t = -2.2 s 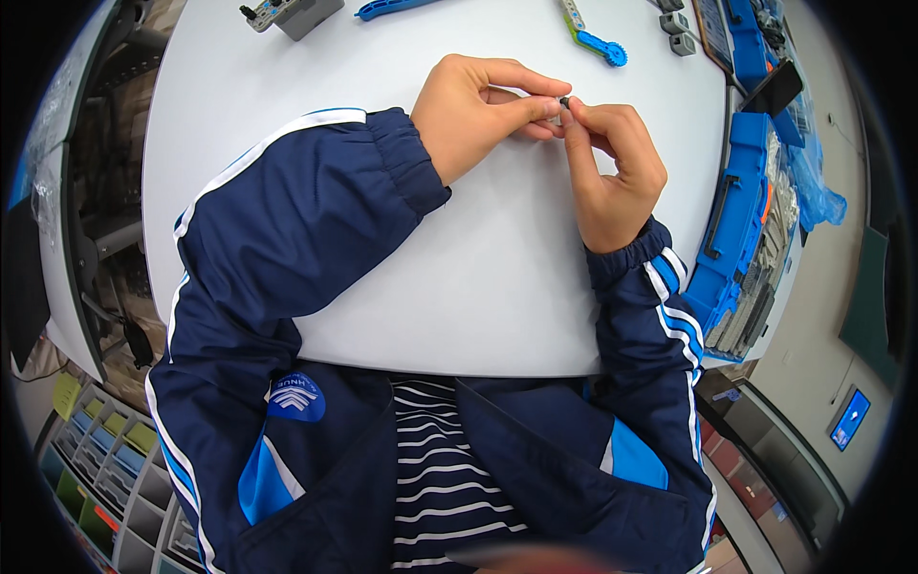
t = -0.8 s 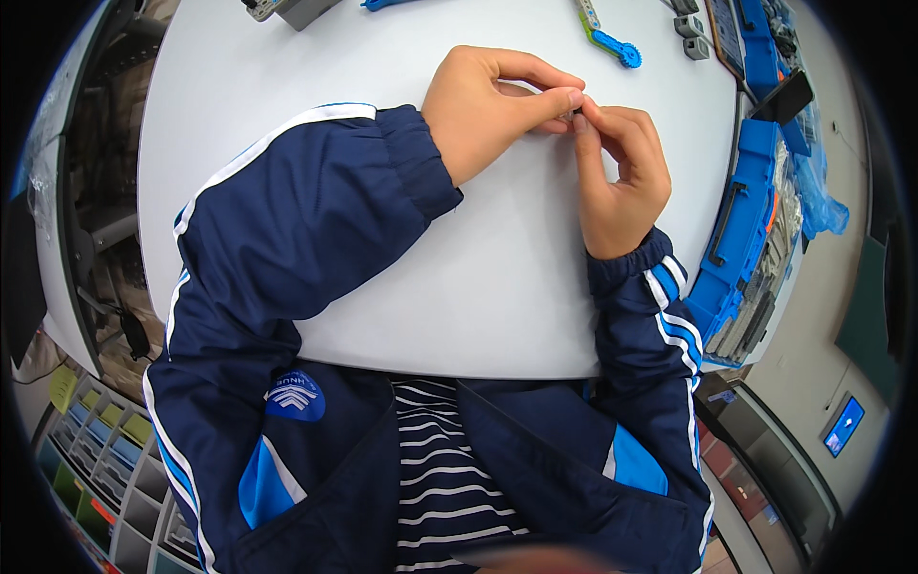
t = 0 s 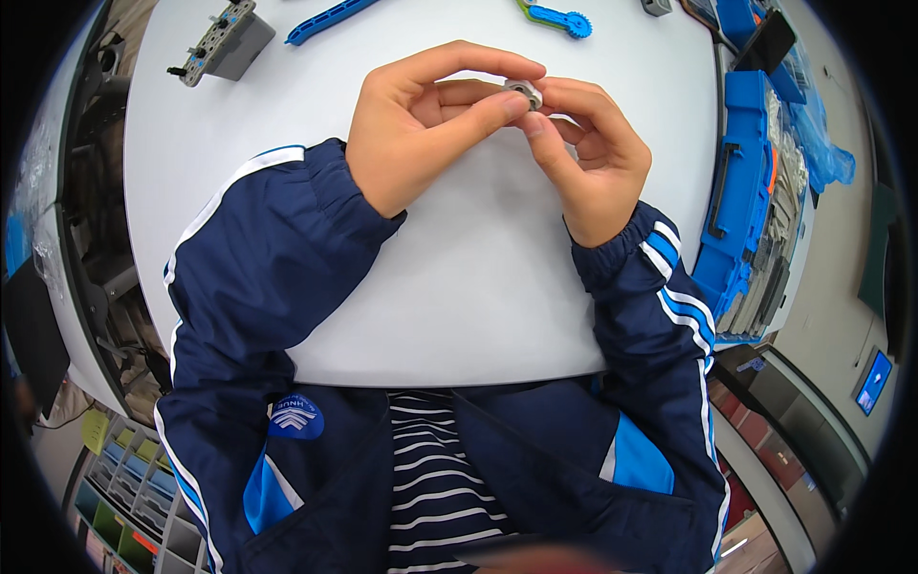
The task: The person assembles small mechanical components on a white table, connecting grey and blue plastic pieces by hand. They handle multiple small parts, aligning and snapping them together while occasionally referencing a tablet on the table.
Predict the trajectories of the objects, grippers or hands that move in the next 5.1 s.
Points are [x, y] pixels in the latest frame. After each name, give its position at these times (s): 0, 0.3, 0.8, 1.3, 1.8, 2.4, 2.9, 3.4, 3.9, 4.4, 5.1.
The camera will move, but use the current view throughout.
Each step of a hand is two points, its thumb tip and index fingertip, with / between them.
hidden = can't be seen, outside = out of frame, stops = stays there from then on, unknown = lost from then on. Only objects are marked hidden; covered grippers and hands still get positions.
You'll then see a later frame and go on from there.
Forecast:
white connector with dark grey cap: [524, 93] [521, 100] [521, 108] [521, 137] [525, 155] [511, 127] [487, 28] [476, 14] stops
left hand: [517, 108]/[532, 71] [512, 114]/[531, 77] [510, 118]/[530, 85] [502, 156]/[527, 115] [506, 175]/[530, 136] [496, 145]/[512, 120] outside outside outside outside outside
right hand: [522, 126]/[532, 89] [521, 130]/[531, 103] [517, 139]/[532, 116] [538, 167]/[539, 137] [537, 178]/[543, 159] [523, 146]/[523, 125] [499, 36]/[509, 28] outside outside outside outside

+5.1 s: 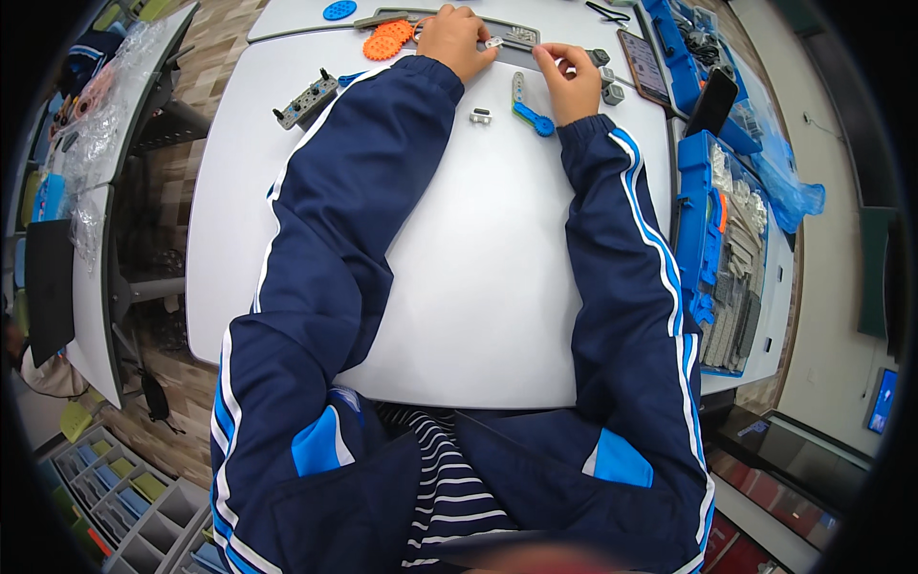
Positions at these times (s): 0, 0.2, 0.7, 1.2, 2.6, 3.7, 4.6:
small white connector: [493, 43] [517, 40] [476, 144] stops
left hand: [497, 41]/[481, 38] [516, 49]/[506, 45] [473, 156]/[476, 144] stops
right hand: [534, 50]/[538, 49] [551, 78]/[552, 73] [501, 143]/[496, 128] [494, 150]/[494, 142] [498, 145]/[500, 134] [495, 151]/[493, 143] [497, 149]/[499, 138]

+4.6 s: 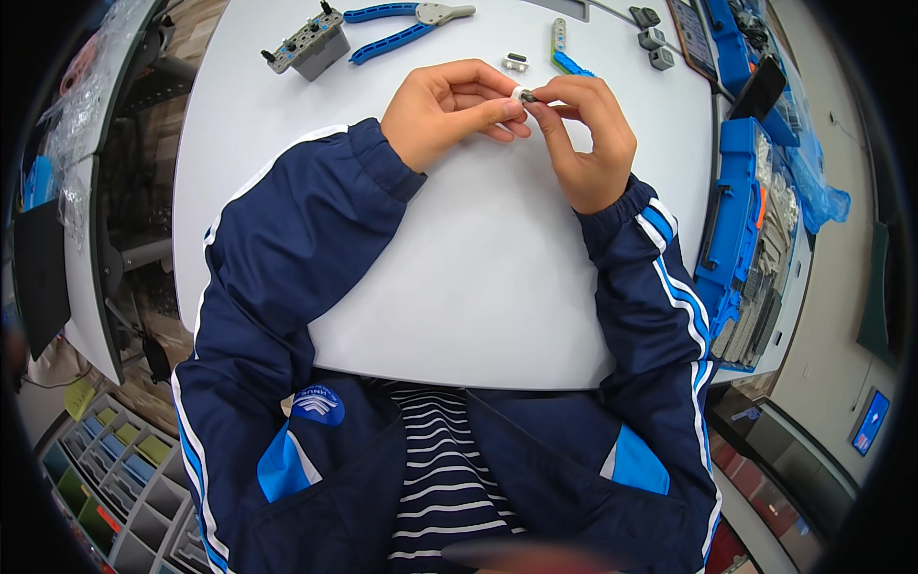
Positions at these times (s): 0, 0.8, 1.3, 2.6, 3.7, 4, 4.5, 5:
left hand: [513, 106]/[518, 96] [506, 114]/[514, 98] [507, 120]/[510, 107] [509, 112]/[509, 101] [507, 113]/[529, 96] [510, 123]/[530, 96] stops
right hand: [537, 103]/[541, 90] [529, 109]/[536, 102] [540, 116]/[532, 104] [520, 123]/[525, 99] [534, 118]/[541, 99] [531, 118]/[536, 103] [531, 120]/[538, 108] [531, 121]/[534, 110]

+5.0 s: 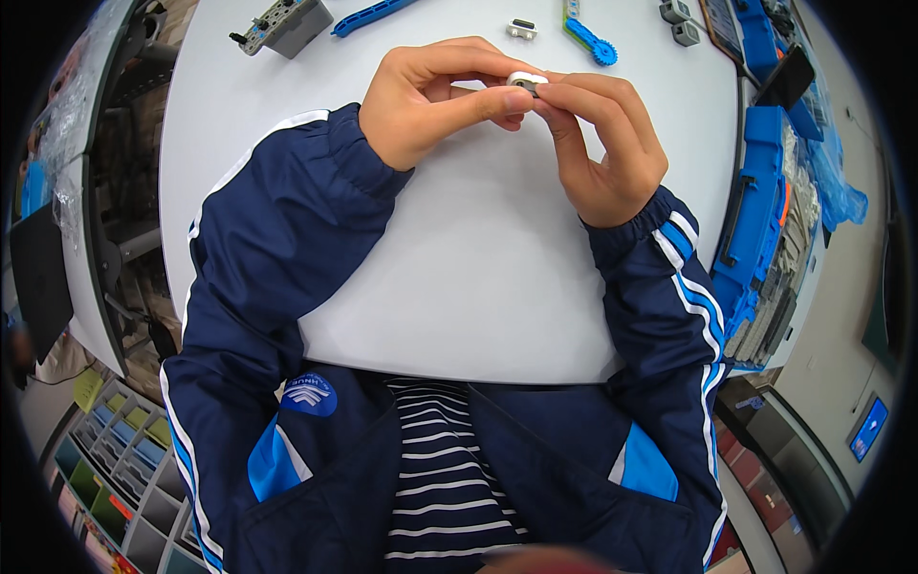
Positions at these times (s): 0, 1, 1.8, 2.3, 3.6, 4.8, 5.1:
small white connector: [526, 79] [533, 81] [552, 66] [546, 60] [524, 65] [506, 23] [502, 15]
left hand: [516, 101]/[538, 76] [518, 98]/[541, 78] [545, 82]/[558, 81] [529, 71]/[546, 59] [512, 80]/[525, 46] [525, 26]/[512, 4] [522, 26]/[507, 6]
right hand: [541, 95]/[545, 84] [539, 109]/[551, 81] [567, 80]/[573, 71] [551, 79]/[556, 60] [540, 79]/[549, 64] [549, 26]/[551, 10] [695, 26]/[701, 16]

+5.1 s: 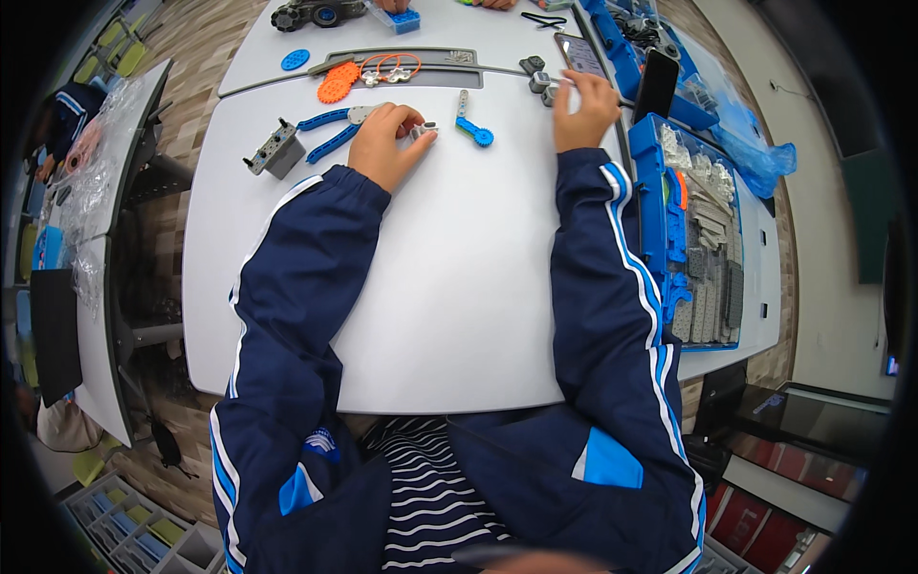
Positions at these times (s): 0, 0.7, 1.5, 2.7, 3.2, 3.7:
right hand: [559, 86]/[561, 75] [590, 80]/[598, 76] [593, 81]/[595, 75] [595, 84]/[588, 76] [604, 86]/[603, 78] [604, 90]/[596, 80]

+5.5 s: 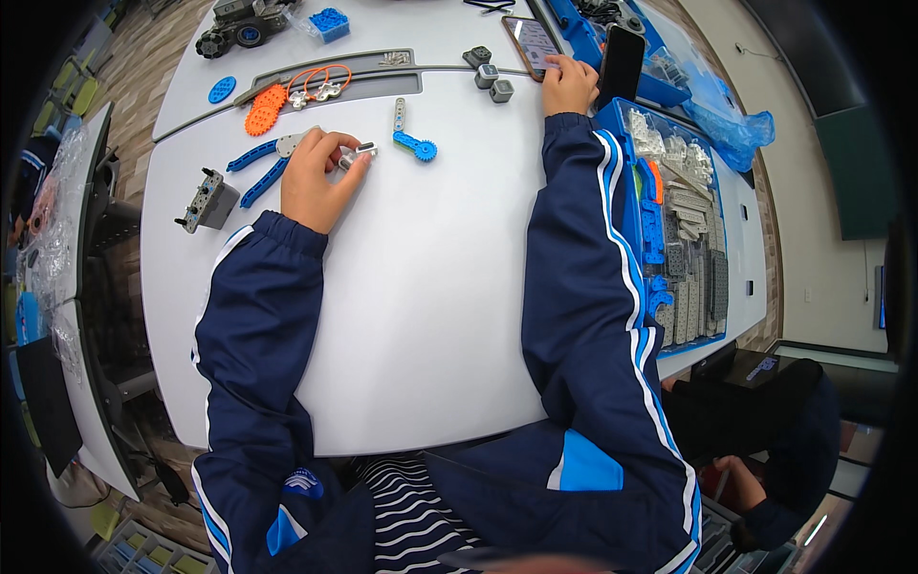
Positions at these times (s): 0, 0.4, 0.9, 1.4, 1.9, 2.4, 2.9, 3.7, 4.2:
right hand: [549, 68]/[546, 60] [553, 67]/[549, 58] [548, 69]/[532, 57] [565, 73]/[557, 62] [560, 69]/[556, 59] [558, 66]/[554, 61] [564, 56]/[560, 46] [428, 149]/[426, 137] [442, 142]/[431, 132]

